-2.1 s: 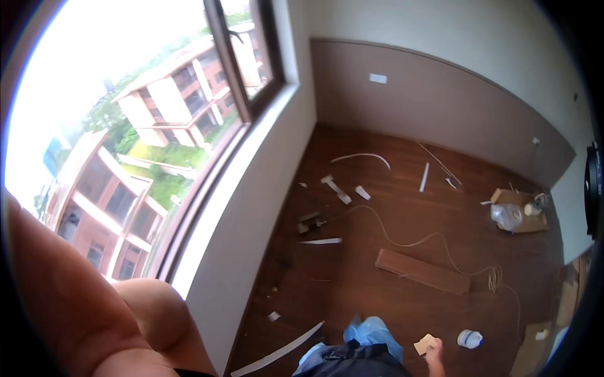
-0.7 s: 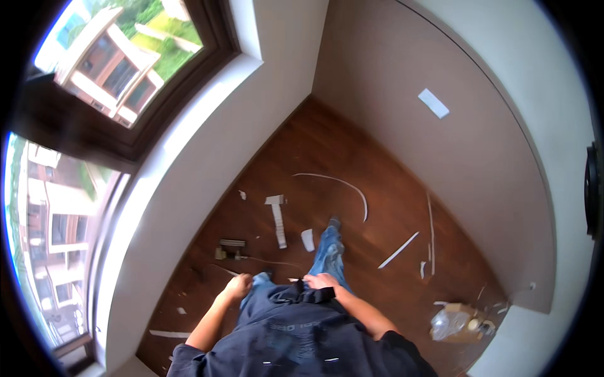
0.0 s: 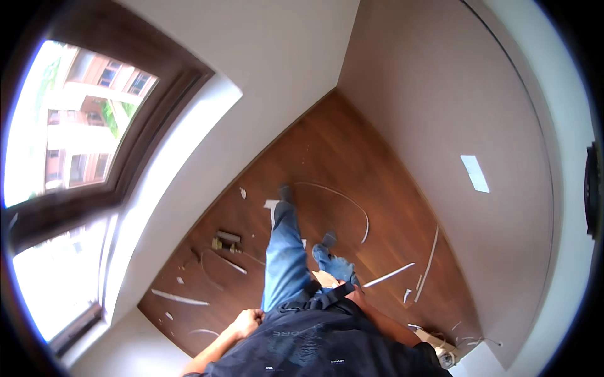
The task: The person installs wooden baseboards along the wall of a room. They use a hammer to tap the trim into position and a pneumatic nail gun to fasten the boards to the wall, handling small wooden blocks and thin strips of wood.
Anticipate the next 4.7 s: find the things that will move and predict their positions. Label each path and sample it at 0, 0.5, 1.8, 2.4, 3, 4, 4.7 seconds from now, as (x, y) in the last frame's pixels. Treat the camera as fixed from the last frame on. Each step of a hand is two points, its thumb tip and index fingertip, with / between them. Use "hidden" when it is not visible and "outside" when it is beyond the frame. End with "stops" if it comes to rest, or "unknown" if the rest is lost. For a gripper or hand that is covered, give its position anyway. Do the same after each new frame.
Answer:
brown and white cardboard piece: (326, 279) (310, 171) (300, 145) (317, 166) (324, 138) (314, 142) (349, 144)
small torn brown cardboard scrap: hidden hidden hidden (236, 143) (330, 167) stops
left hand: (259, 321)/(264, 322) (316, 161)/(311, 161) (297, 136)/(294, 141) (263, 132)/(269, 136) (318, 139)/(317, 137) (312, 140)/(311, 138) (278, 151)/(273, 148)
right hand: (334, 286)/(336, 278) (315, 170)/(318, 171) (296, 145)/(295, 144) (308, 160)/(311, 157) (322, 141)/(322, 136) (316, 139)/(314, 140) (350, 142)/(351, 142)

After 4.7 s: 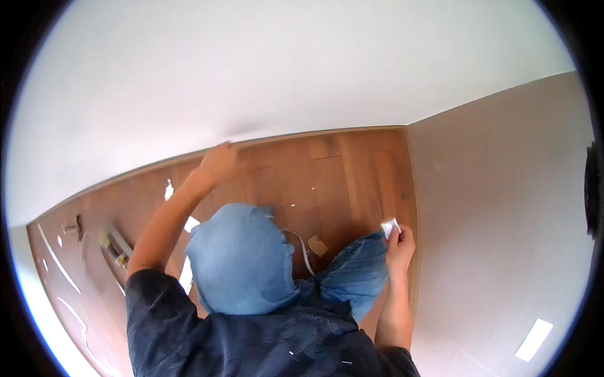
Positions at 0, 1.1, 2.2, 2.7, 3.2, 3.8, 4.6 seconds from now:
brown and white cardboard piece: (390, 227) (383, 232) (388, 228) (404, 225) (414, 223) (402, 126) (403, 115)
long wooden trim strip: (193, 156) (195, 165) (208, 174) (206, 165) (213, 165) (210, 182) (203, 181)
left hand: (242, 159)/(238, 148) (220, 162)/(221, 158) (231, 177)/(234, 169) (248, 161)/(248, 158) (251, 163)/(252, 163) (232, 182)/(239, 173) (221, 181)/(223, 173)
right hand: (395, 226)/(392, 226) (386, 232)/(384, 234) (389, 229)/(388, 230) (408, 225)/(408, 226) (419, 227)/(420, 223) (404, 127)/(400, 129) (394, 121)/(400, 122)

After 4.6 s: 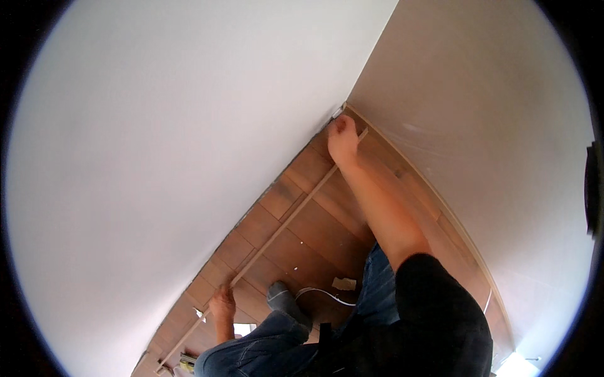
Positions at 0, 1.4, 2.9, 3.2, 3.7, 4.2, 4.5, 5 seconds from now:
long wooden trim strip: (215, 303) (203, 286) (196, 285) (202, 276) (192, 285) (193, 283) (198, 291) (196, 291)
left hand: (230, 290)/(227, 282) (219, 271)/(218, 260) (221, 256)/(219, 251) (225, 251)/(226, 249) (206, 268)/(204, 263) (177, 303)/(176, 311) stops
right hand: (333, 126)/(341, 119) (316, 140)/(334, 131) (262, 213)/(261, 202) (238, 250)/(227, 238) (237, 236)/(239, 229) (249, 228)/(250, 219) (258, 234)/(256, 225) (258, 235)/(258, 228)

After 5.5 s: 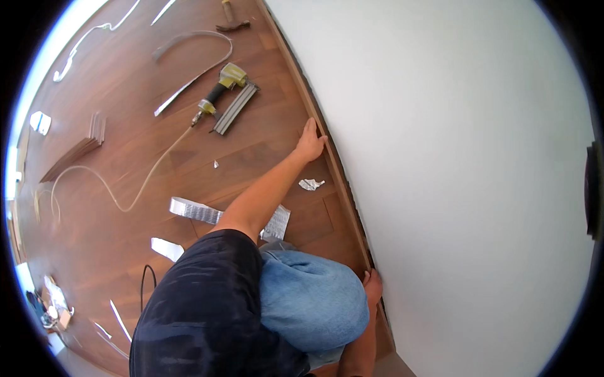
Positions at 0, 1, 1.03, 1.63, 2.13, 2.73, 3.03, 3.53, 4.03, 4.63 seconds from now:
long wooden trim strip: (342, 181) (348, 190) (348, 191) (350, 188) (354, 195) (354, 202) (359, 186) (343, 167) stops
yellow pneumatic nail gun with hose: (226, 94) (226, 94) (226, 94) (226, 94) (226, 94) (226, 94) (226, 94) (226, 94) (226, 94) (239, 109)
left hand: (324, 136)/(310, 117) (327, 114)/(322, 108) (328, 116)/(324, 110) (341, 157)/(333, 145) (354, 189)/(347, 180) (348, 208)/(346, 203) (347, 213)/(351, 195) (273, 172)/(275, 161) (239, 127)/(234, 115) (248, 140)/(238, 130)
right hand: (368, 272)/(372, 269) (382, 303)/(376, 309) (382, 303)/(376, 310) (380, 296)/(376, 303) (380, 291)/(378, 300) (383, 292)/(382, 294) (388, 299)/(386, 300) (386, 296)/(381, 297) (383, 301)/(383, 302) (344, 198)/(347, 194)

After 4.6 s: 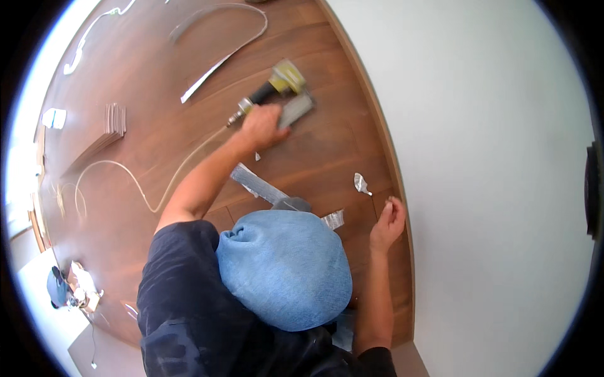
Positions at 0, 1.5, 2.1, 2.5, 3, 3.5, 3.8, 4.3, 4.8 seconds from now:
yellow pneumatic nail gun with hose: (277, 96) (323, 169) (323, 169) (322, 157) (384, 246) (404, 289) (396, 292) (407, 294) (401, 297)
claw hammer with wooden handle: hidden (257, 20) (365, 218) (353, 363) (327, 338) (319, 345) (309, 354) (343, 357) (397, 354)
left hand: (288, 130)/(275, 119) (265, 25)/(264, 14) (349, 160)/(359, 139) (306, 154)/(313, 141) (377, 223)/(395, 218) (400, 277)/(411, 268) (393, 279)/(401, 274) (402, 280)/(414, 276) (394, 249)/(396, 245)
right hand: (390, 205)/(393, 199) (320, 119)/(327, 98) (339, 230)/(346, 214) (340, 359)/(341, 358) (318, 347)/(322, 341) (311, 352)/(317, 348) (305, 352)/(305, 353) (334, 353)/(333, 354) (402, 339)/(408, 340)

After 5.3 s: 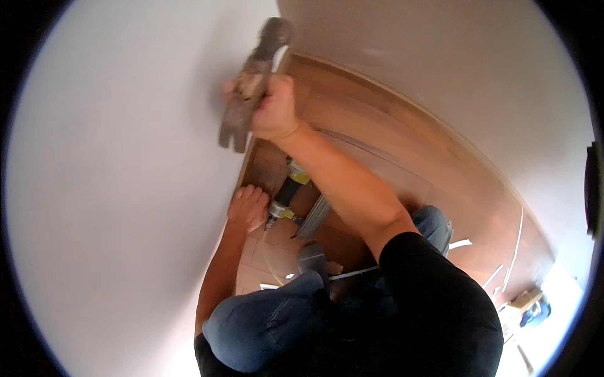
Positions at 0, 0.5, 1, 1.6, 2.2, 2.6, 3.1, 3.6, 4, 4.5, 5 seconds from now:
claw hammer with wooden handle: (252, 88) (248, 85) (314, 109) (305, 110) (321, 99) (321, 96) (324, 99) (298, 107) (267, 92) (263, 82) (367, 124)
left hand: (263, 209)/(262, 200) (263, 207)/(263, 200) (267, 202)/(266, 196) (269, 204)/(268, 196) (272, 203)/(270, 198) (273, 203)/(271, 199) (272, 204)/(271, 198) (271, 204)/(269, 198) (269, 206)/(267, 199) (272, 208)/(270, 200) (277, 200)/(274, 193)
right hand: (228, 92)/(236, 88) (240, 94)/(245, 82) (320, 95)/(310, 104) (308, 91)/(300, 98) (321, 107)/(317, 90) (321, 101)/(317, 84) (323, 109)/(323, 90) (293, 123)/(288, 98) (250, 96)/(254, 81) (252, 85)/(255, 73) (361, 134)/(371, 115)

